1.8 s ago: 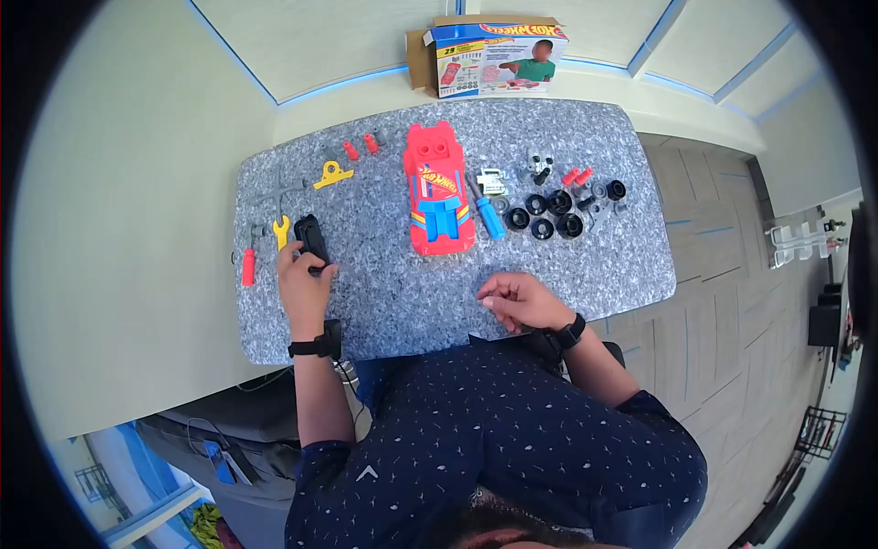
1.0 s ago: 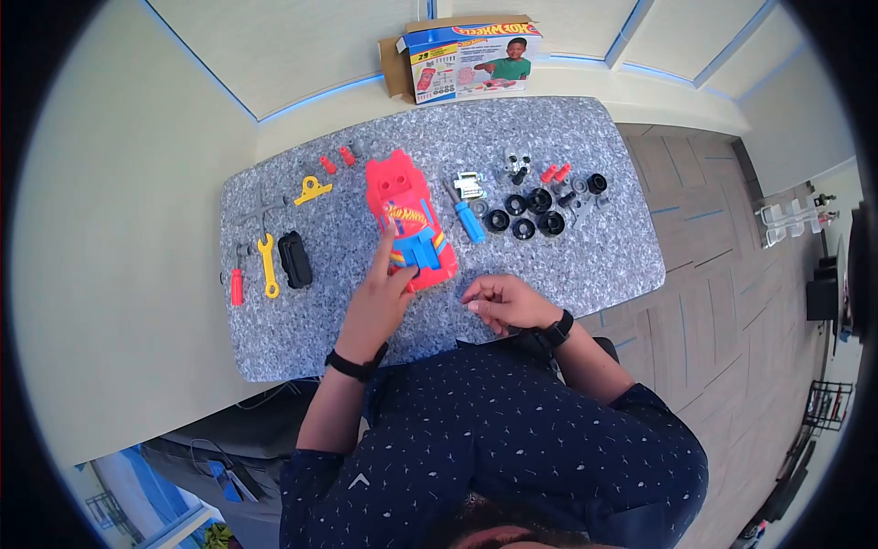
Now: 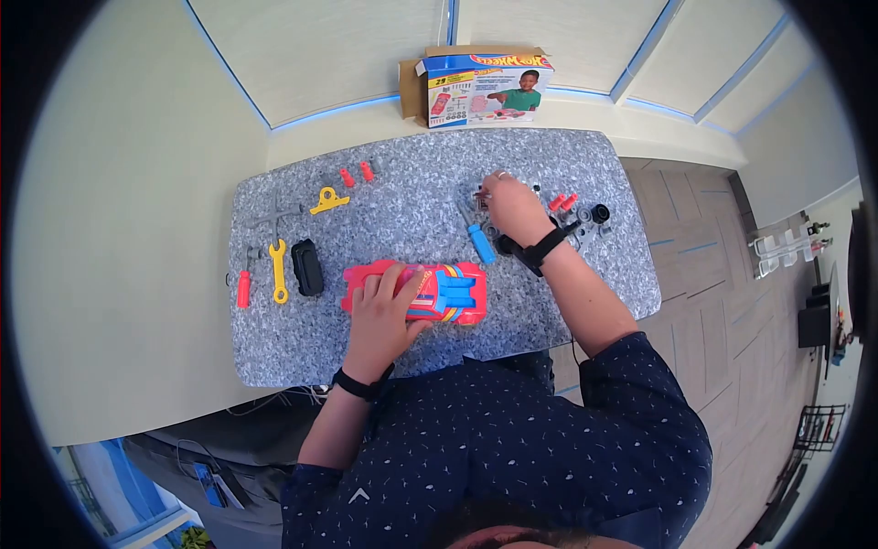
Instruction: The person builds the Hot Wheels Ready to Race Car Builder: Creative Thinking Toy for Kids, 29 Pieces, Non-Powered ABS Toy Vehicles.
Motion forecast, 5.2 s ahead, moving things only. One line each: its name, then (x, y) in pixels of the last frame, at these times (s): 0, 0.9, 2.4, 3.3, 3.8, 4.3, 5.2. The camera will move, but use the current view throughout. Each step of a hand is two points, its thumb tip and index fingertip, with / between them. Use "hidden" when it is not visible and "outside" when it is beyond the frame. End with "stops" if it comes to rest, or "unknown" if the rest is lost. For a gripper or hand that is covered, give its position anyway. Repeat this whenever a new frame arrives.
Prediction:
red toy car body: (416, 292) (429, 291) (443, 287) (455, 294) (460, 292) (463, 290) (460, 301)
silver toy engine piece: (483, 199) (467, 288) (476, 279) (486, 266) (487, 264) (487, 260) (487, 275)
black toy wheel: (557, 248) (557, 248) (556, 250) (434, 329) (432, 321) (431, 318) (426, 329)
left hand: (428, 328)/(420, 274) (448, 325)/(435, 272) (403, 334)/(406, 270) (418, 339)/(415, 288) (437, 345)/(426, 283) (437, 343)/(424, 282) (437, 358)/(434, 293)
right hand: (490, 198)/(488, 196) (479, 290)/(479, 281) (551, 261)/(561, 238) (447, 346)/(428, 315) (448, 347)/(431, 308) (572, 239)/(576, 225) (528, 261)/(536, 238)

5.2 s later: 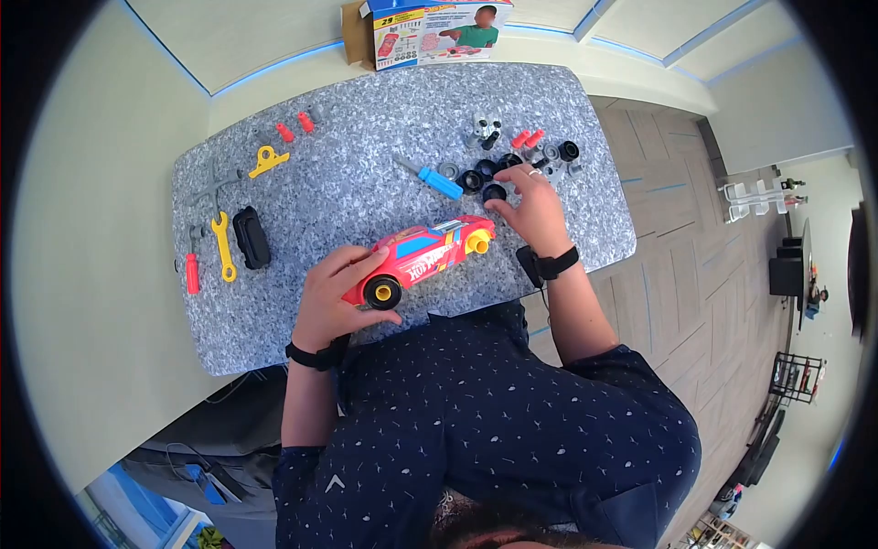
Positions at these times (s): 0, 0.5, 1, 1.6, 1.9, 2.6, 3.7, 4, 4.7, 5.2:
red toy car body: (418, 257) (415, 256) (411, 250) (409, 251) (410, 251) hidden (409, 249) (409, 251) (404, 253) (395, 254)
silver toy engine piece: (446, 225) (442, 223) (439, 221) (435, 218) (437, 219) hidden (434, 217) (434, 218) (427, 220) hidden
blue toy screwdriver: (435, 180) (435, 180) (435, 180) (435, 180) (435, 180) (435, 180) (435, 180) (435, 180) (436, 186) (394, 282)
black wheel rim ring: (494, 196) (510, 189) (380, 293) (377, 290) (379, 290) hidden (379, 288) (379, 289) (372, 292) (370, 289)
black toy screw: (540, 163) (540, 163) (540, 163) (540, 163) (540, 163) (540, 163) (378, 288) (380, 291) (373, 295) (372, 292)
left hand: (399, 323)/(387, 251) (398, 320)/(383, 252) (398, 313)/(385, 250) (390, 308)/(382, 248) (392, 307)/(381, 250) unknown
right hand: (492, 204)/(499, 178) (517, 187)/(514, 175) (392, 292)/(389, 277) (390, 311)/(381, 278) (392, 311)/(382, 280) (517, 183)/(527, 160) (388, 311)/(379, 279) (471, 210)/(476, 191) (460, 188)/(449, 170) (412, 291)/(380, 274)

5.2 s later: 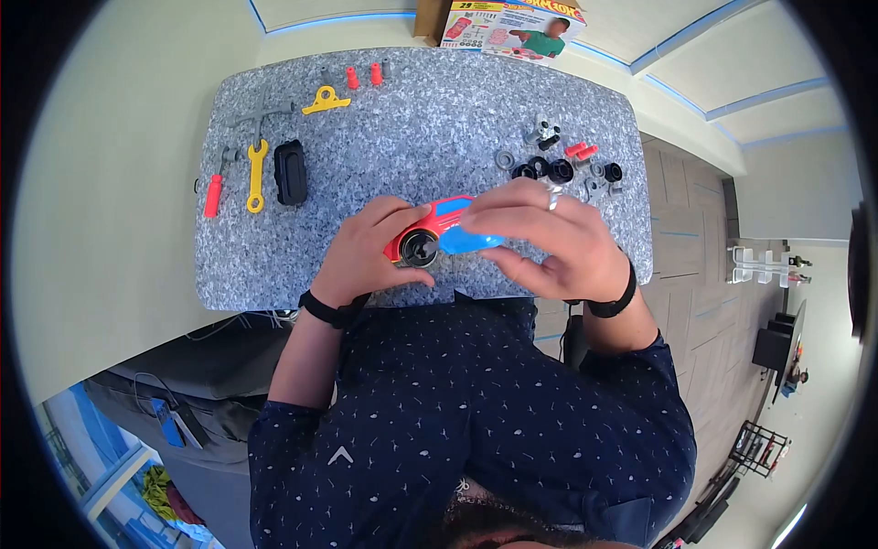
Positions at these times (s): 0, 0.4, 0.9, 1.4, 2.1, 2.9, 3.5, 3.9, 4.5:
red toy car body: (450, 221) (441, 213) (391, 248) (392, 236) (388, 243) (462, 214) (462, 213) (436, 226) (423, 229)
blue toy screwdriver: (464, 242) (438, 266) (421, 244) (435, 230) (423, 229) (550, 182) (582, 199) (533, 232) (545, 196)
black toy wheel: (418, 247) (414, 245) hidden hidden hidden (419, 239) hidden hidden (375, 243)
black wheel rim ring: (420, 248) (415, 246) hidden hidden hidden (419, 241) hidden hidden (376, 245)
black toy wheel: (524, 174) (524, 174) (524, 174) (524, 174) (524, 174) (528, 175) (553, 185) (496, 229) (489, 225)
left hand: (434, 284)/(426, 211) (439, 277)/(431, 207) (423, 250)/(423, 221) (410, 250)/(415, 210) (412, 252)/(418, 213) (425, 278)/(428, 204) (438, 241)/(454, 197) (401, 247)/(428, 204) (485, 254)/(494, 193)
right hand: (489, 252)/(472, 224) (426, 292)/(438, 245) (412, 278)/(394, 222) (410, 257)/(401, 211) (413, 256)/(397, 226) (534, 190)/(535, 161) (549, 206)/(555, 169) (497, 255)/(496, 214) (520, 196)/(525, 171)

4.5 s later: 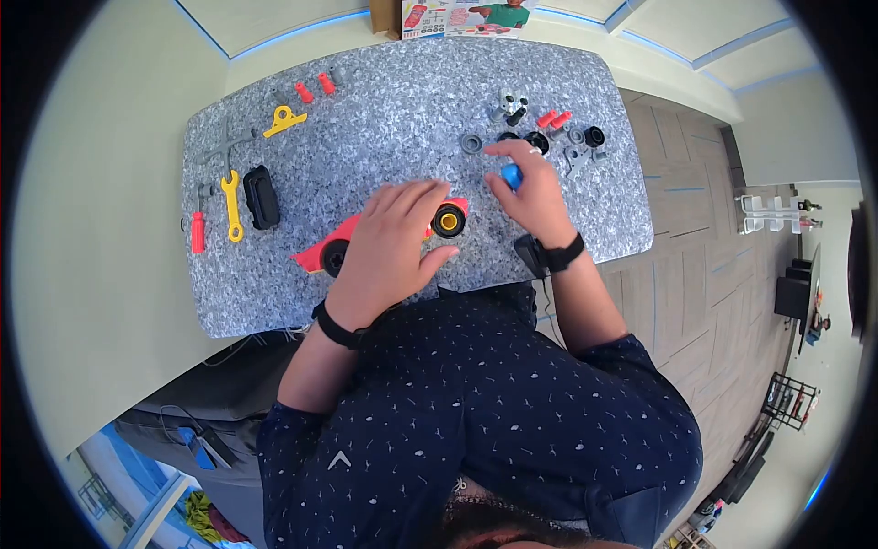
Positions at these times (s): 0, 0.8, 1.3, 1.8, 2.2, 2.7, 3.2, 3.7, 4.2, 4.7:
red toy car body: (381, 235) (375, 233) (363, 233) (363, 232) (363, 232) (361, 235) (361, 233) (363, 235) (362, 230) (370, 230)
blue toy screwdriver: (512, 176) (512, 164) (481, 208) (481, 219) (490, 218) (500, 144) (514, 172) (510, 197) (471, 209) (460, 197)
gray wheel rim ring: (471, 143) (482, 163) (452, 219) (448, 220) (447, 220) (449, 223) (449, 222) (449, 222) (455, 227) hidden
gray toy screw: (495, 118) (495, 118) (495, 118) (495, 118) (495, 118) (494, 118) (475, 168) (451, 223) hidden hidden
left hand: (451, 249)/(448, 185) (451, 244)/(449, 195) (452, 241)/(448, 197) (452, 242)/(446, 192) (454, 243)/(449, 192) (455, 247)/(447, 192) (458, 248)/(447, 190) (463, 251)/(443, 185) (456, 235)/(449, 208) (458, 225)/(457, 185)
right hand: (487, 180)/(488, 153) (481, 167)/(478, 154) (453, 220)/(452, 202) (448, 234)/(447, 208) (455, 231)/(451, 207) (479, 142)/(489, 107) (470, 180)/(466, 161) (521, 179)/(482, 176) (476, 212)/(436, 186) (455, 229)/(444, 191)

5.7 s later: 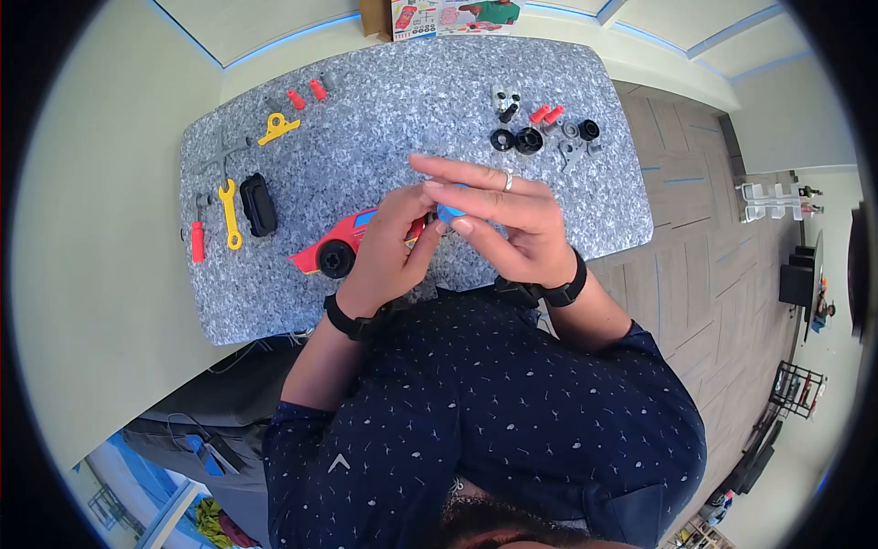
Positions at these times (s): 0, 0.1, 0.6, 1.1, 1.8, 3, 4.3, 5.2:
red toy car body: (364, 231) (364, 231) (364, 231) (365, 231) (398, 170) (413, 206) (404, 214) (360, 224)
blue toy screwdriver: (451, 210) (458, 204) (455, 200) (527, 165) (591, 167) (517, 208) (520, 155) (491, 211)
black toy wheel: (528, 140) (528, 140) (528, 140) (528, 140) (528, 140) (476, 198) (452, 220) (448, 224)
black wheel rim ring: (502, 140) (502, 140) (502, 140) (502, 140) (502, 140) (502, 140) (499, 139) (451, 220)
left hand: (443, 232)/(440, 188) (445, 229)/(442, 185) (445, 231)/(438, 190) (460, 241)/(457, 179) (316, 222)/(309, 170) (374, 234)/(365, 208) (459, 242)/(461, 190) (447, 248)/(454, 175)
right hand: (442, 239)/(428, 196) (445, 233)/(431, 189) (438, 225)/(431, 192) (525, 172)/(535, 131) (570, 150)/(572, 139) (477, 229)/(490, 195) (500, 165)/(504, 138) (461, 220)/(459, 200)

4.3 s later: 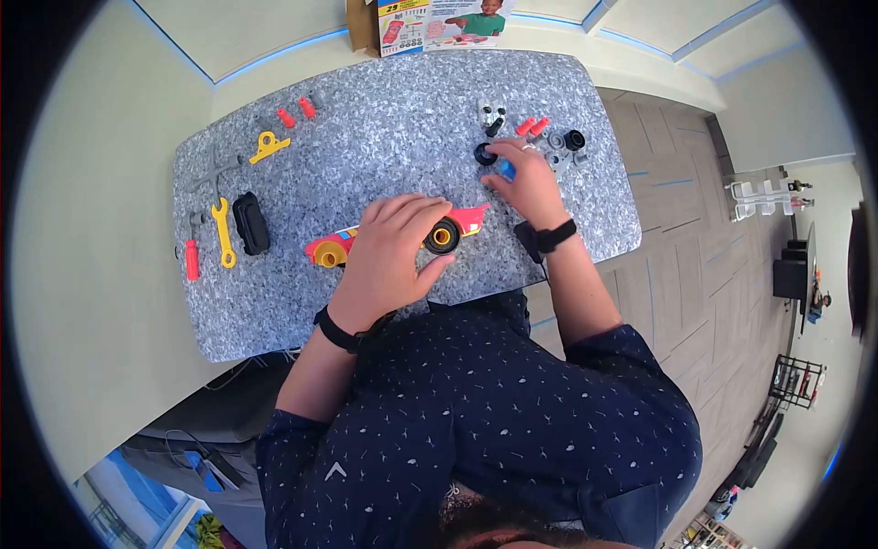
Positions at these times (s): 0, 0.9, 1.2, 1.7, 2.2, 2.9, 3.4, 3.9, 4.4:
red toy car body: (394, 232) (351, 243) (348, 243) (350, 244) (394, 238) (393, 238) (349, 240) (347, 244) (347, 252)
blue toy screwdriver: (506, 169) (478, 226) (471, 234) (479, 244) (547, 192) (502, 158) (484, 230) (468, 233) (462, 225)
black wheel rim ring: (486, 154) (439, 236) stops
black toy screw: (494, 126) (494, 126) (494, 126) (494, 126) (494, 126) (499, 128) (440, 236) (441, 244) hidden
left hand: (448, 257)/(448, 207) (436, 263)/(441, 192) (442, 263)/(440, 192) (445, 261)/(442, 195) (447, 264)/(443, 200) (451, 268)/(443, 200) (456, 265)/(443, 199) (465, 266)/(441, 209) (462, 252)/(445, 212)
right hand: (487, 179)/(491, 153) (449, 236)/(447, 217) (438, 245)/(439, 219) (446, 259)/(451, 228) (513, 195)/(517, 176) (486, 161)/(493, 128) (451, 248)/(445, 236) (508, 225)/(456, 224) (452, 255)/(424, 225)

